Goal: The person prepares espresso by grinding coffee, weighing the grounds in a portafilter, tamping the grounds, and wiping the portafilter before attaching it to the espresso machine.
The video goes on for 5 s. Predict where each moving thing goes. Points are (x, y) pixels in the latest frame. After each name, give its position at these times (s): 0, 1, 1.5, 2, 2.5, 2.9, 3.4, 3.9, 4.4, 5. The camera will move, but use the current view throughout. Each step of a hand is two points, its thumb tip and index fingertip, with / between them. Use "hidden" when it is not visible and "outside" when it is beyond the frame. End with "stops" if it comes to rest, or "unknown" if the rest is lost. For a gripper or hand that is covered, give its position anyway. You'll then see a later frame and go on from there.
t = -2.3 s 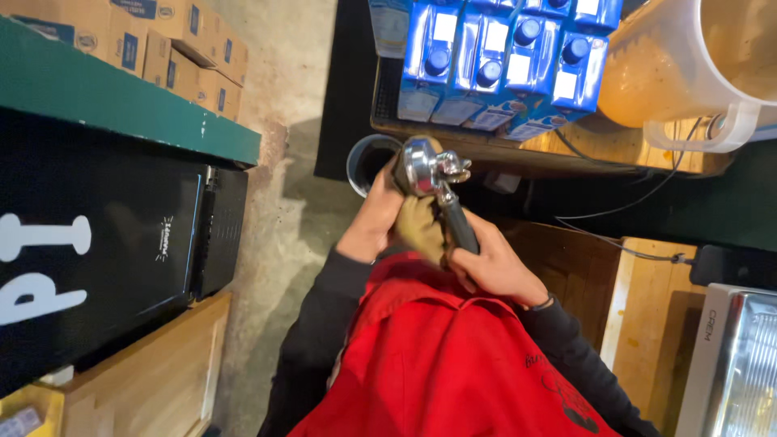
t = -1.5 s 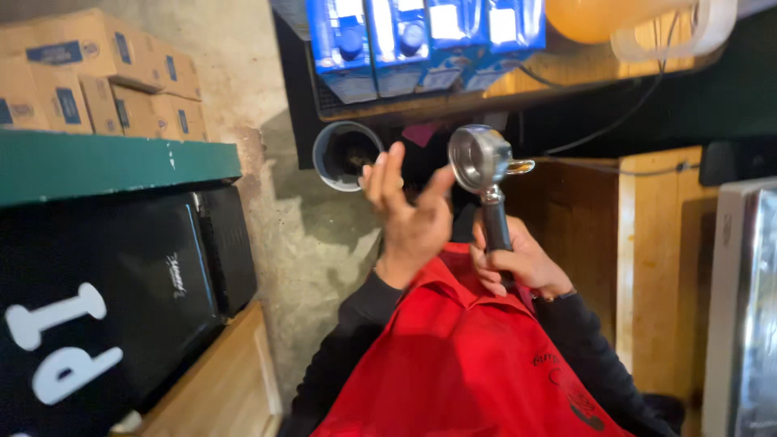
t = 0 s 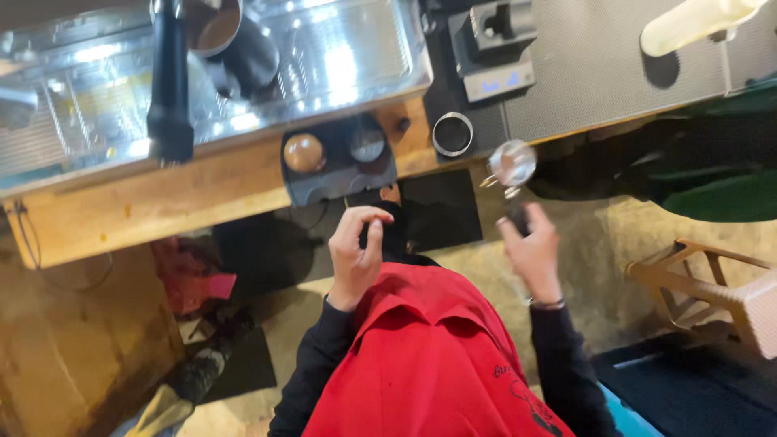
steel portafilter with black handle: (514, 182) (574, 47) (574, 47) (574, 47) (586, 42) outside outside outside stops
black metal dosing ring: (453, 134) (453, 134) (464, 128) (464, 129) outside outside outside outside stops
left hand: (375, 217)/(391, 215) (471, 118)/(477, 131) (498, 118)/(477, 90) (484, 136)/(469, 98) (583, 38)/outside outside (520, 111)/(537, 71) (556, 72)/(557, 44) outside outside
right hand: (505, 221)/(514, 214) outside outside (587, 45)/(605, 49) (601, 69)/(604, 50) (574, 21)/(566, 7) (553, 12)/(546, 11) outside outside outside

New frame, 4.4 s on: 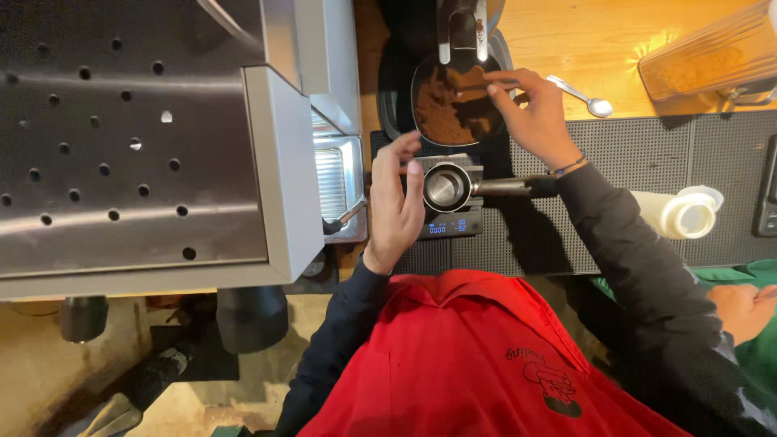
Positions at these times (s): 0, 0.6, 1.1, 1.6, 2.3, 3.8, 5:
long metal coffee spoon: (483, 87) (506, 83) (505, 95) (525, 132) (524, 85) (506, 147) (508, 150)
left hand: (414, 164)/(416, 137) (420, 119)/(421, 123) (412, 124)/(406, 105) (406, 134)/(407, 111) (400, 131)/(401, 110) (407, 133)/(410, 115) (408, 133)/(411, 115)
right hand: (490, 88)/(486, 75) (533, 80)/(527, 79) (516, 87)/(509, 88) (550, 119)/(543, 119) (548, 90)/(544, 83) (552, 144)/(546, 144) (543, 142)/(537, 137)

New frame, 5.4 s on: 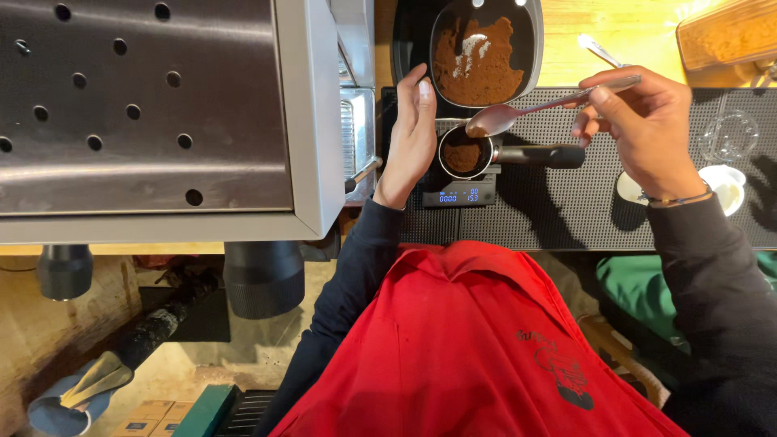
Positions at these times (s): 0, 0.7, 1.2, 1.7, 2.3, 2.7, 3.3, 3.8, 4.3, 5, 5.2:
steel portafilter with black handle: (494, 154) (494, 154) (494, 154) (494, 154) (494, 154) (494, 154) (494, 154) (494, 154) (494, 154) (399, 253) (322, 278)
black metal dosing ring: (465, 152) (465, 152) (465, 152) (465, 152) (465, 152) (465, 152) (465, 152) (465, 152) (465, 152) (387, 240) (312, 265)
long metal coffee spoon: (549, 104) (508, 26) (542, 66) (542, 111) (539, 123) (551, 109) (556, 99) (527, 41) (499, 54) hidden hidden
left hand: (424, 88)/(426, 70) (424, 87)/(424, 70) (425, 88)/(426, 71) (425, 91)/(427, 74) (425, 95)/(427, 76) (425, 95)/(428, 76) (423, 96)/(424, 76) (422, 97)/(423, 78) (440, 189)/(433, 142) (339, 304)/(353, 288) (297, 315)/(309, 302)
right hand: (590, 93)/(586, 89) (539, 25)/(535, 26) (579, 59)/(573, 60) (582, 95)/(573, 93) (577, 109)/(569, 104) (600, 89)/(593, 86) (603, 80)/(598, 74) (570, 37)/(566, 23) (527, 181)/(534, 143) (413, 278)/(421, 278) (335, 289)/(346, 299)

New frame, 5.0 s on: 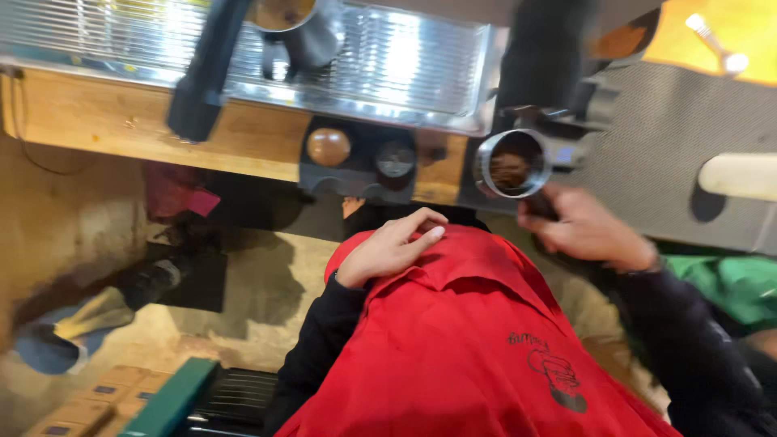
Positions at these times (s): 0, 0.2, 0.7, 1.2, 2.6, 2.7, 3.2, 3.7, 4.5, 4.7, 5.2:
steel portafilter with black handle: (522, 180) (412, 212) (382, 210) (388, 215) (382, 218) (382, 216) (383, 216) (384, 217) (388, 213) (388, 222) (389, 215)
black metal dosing ring: (514, 163) (409, 195) (388, 196) (376, 204) (495, 185) stops
round dark coffee distributor: (395, 161) (395, 161) (395, 161) (395, 161) (392, 169) (379, 188) (371, 203) (374, 204) (398, 151) (397, 153) (395, 157)
tamper with wooden knob: (328, 146) (328, 146) (328, 146) (328, 146) (328, 146) (328, 146) (328, 146) (328, 146) (328, 146) (322, 144) (373, 211)
left hand: (445, 231)/(451, 222) (379, 250)/(384, 243) (370, 273)/(377, 259) (398, 260)/(397, 263) (390, 260)/(390, 262) (392, 260)/(394, 262) (395, 260)/(395, 263) (395, 259)/(394, 263) (394, 259)/(397, 260) (400, 258)/(403, 259) (393, 265)/(396, 265)
right hand: (523, 215)/(529, 217) (420, 228)/(425, 244) (382, 226)/(380, 241) (355, 221)/(386, 185) (378, 190)/(374, 149) (378, 212)/(358, 176) (372, 198)/(381, 207) (373, 195)/(387, 198) (374, 175)/(379, 133) (307, 168)/(310, 131) (368, 242)/(359, 240)

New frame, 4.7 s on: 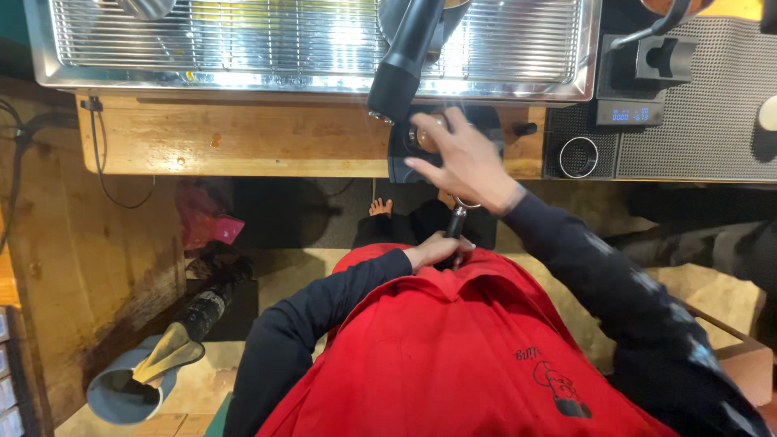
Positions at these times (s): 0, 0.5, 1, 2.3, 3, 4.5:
steel portafilter with black handle: (460, 211) (461, 200) (460, 202) (463, 201) (466, 213) (274, 128)
tamper with wooden knob: (429, 132) (475, 193) (471, 178) (472, 176) (436, 136) (431, 124)
left hand: (473, 245)/(473, 247) (470, 253)/(469, 253) (473, 256)/(468, 260) (482, 255)/(481, 255) (490, 245)/(487, 244) (382, 213)/(376, 195)
right hand: (415, 157)/(422, 119) (476, 224)/(466, 223) (464, 207)/(459, 204) (463, 189)/(477, 192) (446, 157)/(439, 120) (309, 144)/(312, 128)

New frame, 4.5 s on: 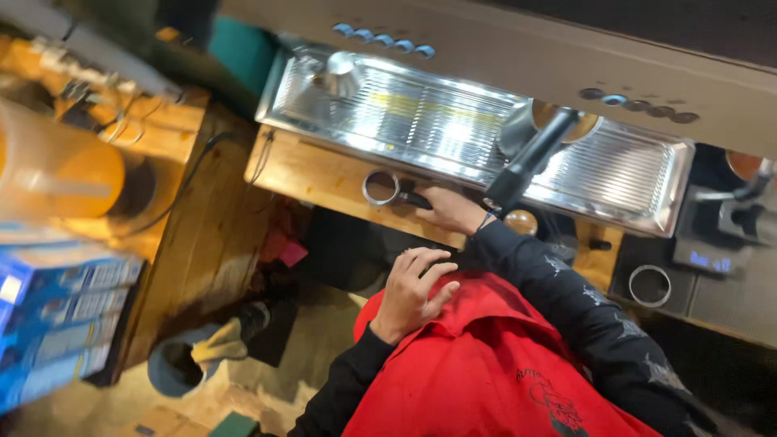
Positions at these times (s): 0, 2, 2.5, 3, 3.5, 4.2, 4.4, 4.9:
left hand: (459, 281)/(458, 265) outside outside outside outside outside (648, 284)/(656, 271) (466, 249)/(462, 250)
right hand: (409, 209)/(414, 197) outside outside outside outside outside/(768, 290) (693, 356)/(654, 311) (536, 196)/(548, 171)

